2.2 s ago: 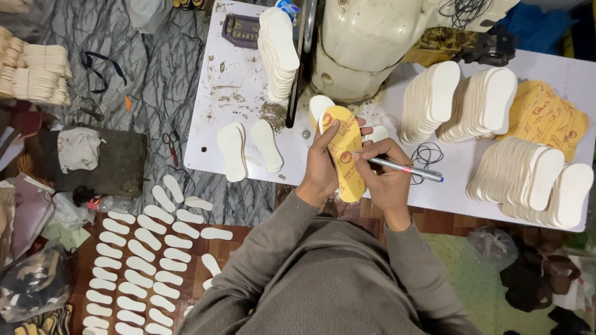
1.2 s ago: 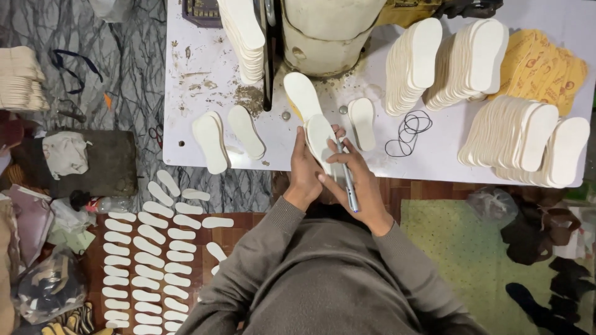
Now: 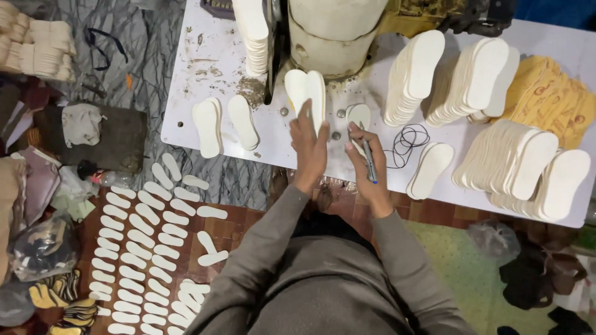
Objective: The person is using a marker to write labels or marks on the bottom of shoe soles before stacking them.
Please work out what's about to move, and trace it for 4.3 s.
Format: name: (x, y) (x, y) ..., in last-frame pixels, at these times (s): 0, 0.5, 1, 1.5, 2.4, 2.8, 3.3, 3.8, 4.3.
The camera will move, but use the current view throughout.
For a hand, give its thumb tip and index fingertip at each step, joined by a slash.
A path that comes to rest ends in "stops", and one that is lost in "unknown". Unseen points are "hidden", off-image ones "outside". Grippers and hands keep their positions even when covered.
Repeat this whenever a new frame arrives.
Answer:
silver marker pen: (368, 156) (364, 168) (373, 176) (380, 178) (384, 188) (381, 188) (390, 199) (374, 201) (369, 192)
pair of white and yellow soles: (315, 102) (326, 142) (331, 158) (330, 163) (321, 170) (317, 172) (320, 169) (319, 171) (313, 174)
left hand: (324, 123)/(308, 101) (317, 136)/(312, 120) (298, 131)/(336, 119) (303, 134)/(339, 122) (294, 140)/(332, 125) (287, 145)/(327, 127) (308, 140)/(311, 137) (312, 153)/(317, 139) (306, 154)/(309, 141)
right hand: (349, 142)/(351, 136) (331, 163)/(343, 152) (346, 163)/(354, 157) (349, 161)/(335, 165) (338, 173)/(351, 180) (333, 172)/(347, 180) (344, 182)/(358, 187) (325, 184)/(339, 190) (323, 175)/(335, 181)

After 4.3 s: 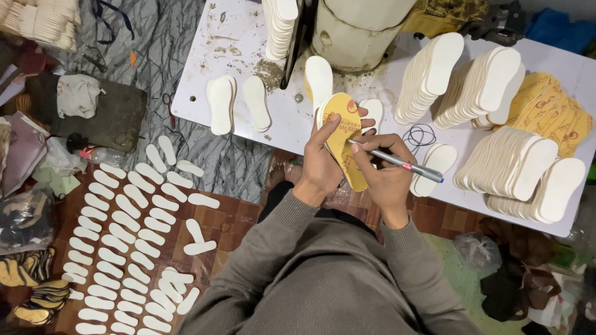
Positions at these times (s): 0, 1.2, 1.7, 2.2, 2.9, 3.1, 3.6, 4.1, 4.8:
silver marker pen: (398, 162) (426, 182) (442, 193) (436, 175) (367, 113) (341, 106) (345, 101) (310, 79) (297, 88)
pair of white and yellow soles: (344, 141) (381, 157) (425, 165) (445, 162) (432, 165) stops
pair of white and yellow soles: (319, 84) (319, 84) (319, 84) (321, 85) (331, 93) (316, 89) (310, 84) (284, 105) (265, 94)
left hand: (340, 120)/(342, 110) (376, 116)/(397, 123) (444, 140)/(440, 145) (347, 97)/(335, 74) (338, 99)/(329, 76) (301, 81)/(312, 77) (262, 65)/(269, 56) (228, 40)/(280, 34) (222, 27)/(267, 19)
right hand: (354, 143)/(365, 150) (412, 150)/(418, 148) (425, 178)/(439, 165) (437, 168)/(446, 162) (345, 101)/(349, 89) (311, 97)/(321, 85) (331, 80)/(335, 79) (311, 51)/(275, 71) (249, 76)/(262, 80)

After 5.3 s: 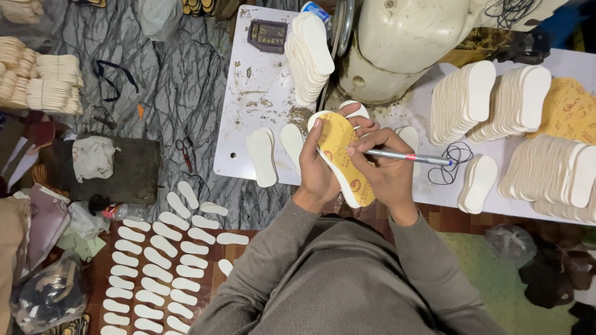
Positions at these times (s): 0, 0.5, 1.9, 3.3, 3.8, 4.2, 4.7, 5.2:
silver marker pen: (405, 156) (433, 158) (417, 165) (339, 171) (363, 140) (383, 148) (432, 164) (449, 151)
pair of white and yellow soles: (342, 158) (352, 146) (356, 151) (328, 147) stops
pair of white and yellow soles: (354, 114) (354, 114) (354, 114) (354, 114) (357, 120) (360, 124) (379, 135) (391, 155)
left hand: (318, 121)/(356, 104) (319, 109)/(344, 102) (339, 118)/(350, 116) (297, 164)/(306, 157) (313, 163)/(322, 161) (337, 139)/(332, 136) (338, 130)/(343, 114) (368, 128)/(398, 112)
right hand: (348, 147)/(363, 150) (383, 143)/(397, 147) (366, 152)/(377, 156) (326, 162)/(328, 157) (351, 138)/(360, 129) (356, 143)/(365, 135) (415, 144)/(416, 145) (459, 129)/(402, 147)

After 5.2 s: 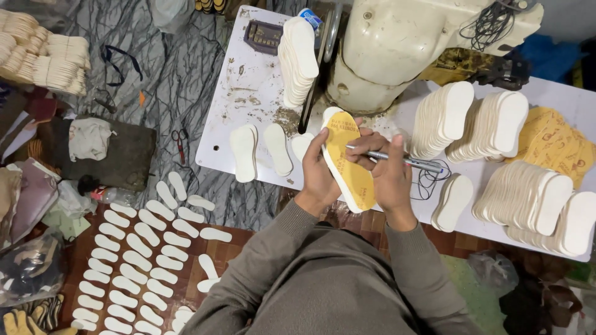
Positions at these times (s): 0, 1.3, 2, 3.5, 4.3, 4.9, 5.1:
silver marker pen: (396, 159) (397, 166) (396, 169) (400, 174) (348, 191) (309, 176) (333, 157)
pair of white and yellow soles: (348, 159) (340, 156) (351, 145) (353, 133) (299, 157) (292, 139) (287, 140)
pair of white and yellow soles: (328, 114) (328, 114) (328, 114) (328, 114) (328, 114) (328, 114) (314, 114)
left hand: (326, 130)/(359, 119) (321, 131)/(358, 115) (344, 123)/(345, 118) (331, 119)/(355, 117) (286, 141)/(315, 133) (268, 163)/(280, 160) (269, 162)/(281, 159)
right hand: (405, 138)/(355, 151) (351, 148)/(363, 154) (354, 153)/(366, 158) (358, 154)/(369, 161) (323, 174)/(329, 164) (303, 168)/(304, 164) (327, 148)/(329, 143)

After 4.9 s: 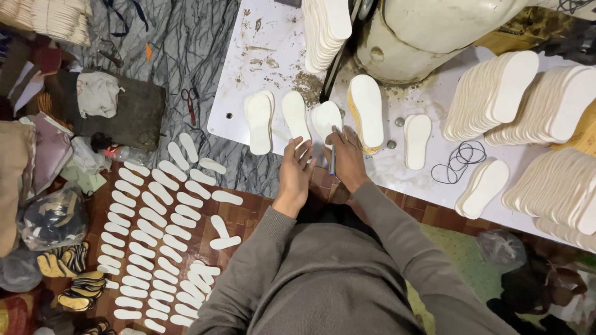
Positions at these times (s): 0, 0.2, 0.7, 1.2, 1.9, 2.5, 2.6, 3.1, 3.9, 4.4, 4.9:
silver marker pen: (332, 156) (362, 137) (392, 158) (412, 179) (428, 165) (417, 185) (414, 189) (415, 180) (421, 186) (419, 185) (425, 175)
pair of white and yellow soles: (367, 112) (364, 103) (351, 131) (373, 164) (388, 173) (368, 170) (364, 169) (365, 167) (371, 155) stops
left hand: (290, 141)/(302, 138) (292, 141)/(304, 137) (335, 116)/(329, 103) (337, 114)/(350, 93) (341, 104)/(389, 104) (333, 105)/(378, 95) (331, 105)/(375, 91) (331, 108)/(377, 91) (361, 106)/(368, 100) (361, 113)/(369, 103) (358, 113)/(366, 102)
right hand: (327, 147)/(329, 143) (357, 126)/(359, 121) (357, 144)/(371, 139) (378, 153)/(386, 158) (419, 134)/(375, 145) (364, 165)/(379, 171) (362, 167)/(376, 174) (366, 155)/(381, 162) (375, 158)/(388, 167) (375, 159)/(385, 169) (377, 148)/(389, 155)

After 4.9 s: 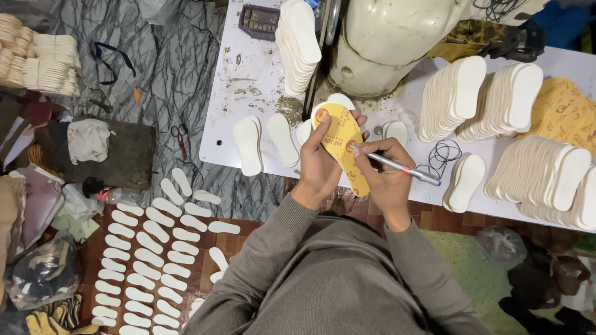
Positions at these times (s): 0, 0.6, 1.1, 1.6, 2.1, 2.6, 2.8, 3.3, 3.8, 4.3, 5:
silver marker pen: (397, 166) (400, 174) (369, 188) (399, 200) (424, 179) (359, 141) (378, 149) (400, 170) (391, 158) stops
pair of white and yellow soles: (342, 148) (341, 149) (331, 160) (373, 166) (432, 162) (426, 175) stops
pair of white and yellow soles: (341, 101) (341, 101) (341, 101) (341, 101) (341, 101) (378, 106) (393, 105) (393, 135) (377, 163) (360, 158) (356, 164)
left hand: (331, 119)/(337, 110) (328, 117)/(339, 112) (299, 132)/(327, 127) (355, 139)/(374, 140) (342, 157)/(351, 158) (325, 157)/(329, 156) (329, 138)/(323, 137) (309, 135)/(314, 123) (315, 137)/(353, 118) (310, 129)/(338, 110) (307, 129)/(336, 106)
right hand: (351, 148)/(363, 153) (355, 157)/(366, 162) (346, 182)/(353, 170) (373, 199)/(382, 180) (420, 166)/(424, 163) (350, 139)/(356, 130) (351, 144)/(362, 136) (380, 154)/(378, 155) (368, 142)/(352, 155) (352, 163)/(359, 161) (346, 158)/(355, 158)

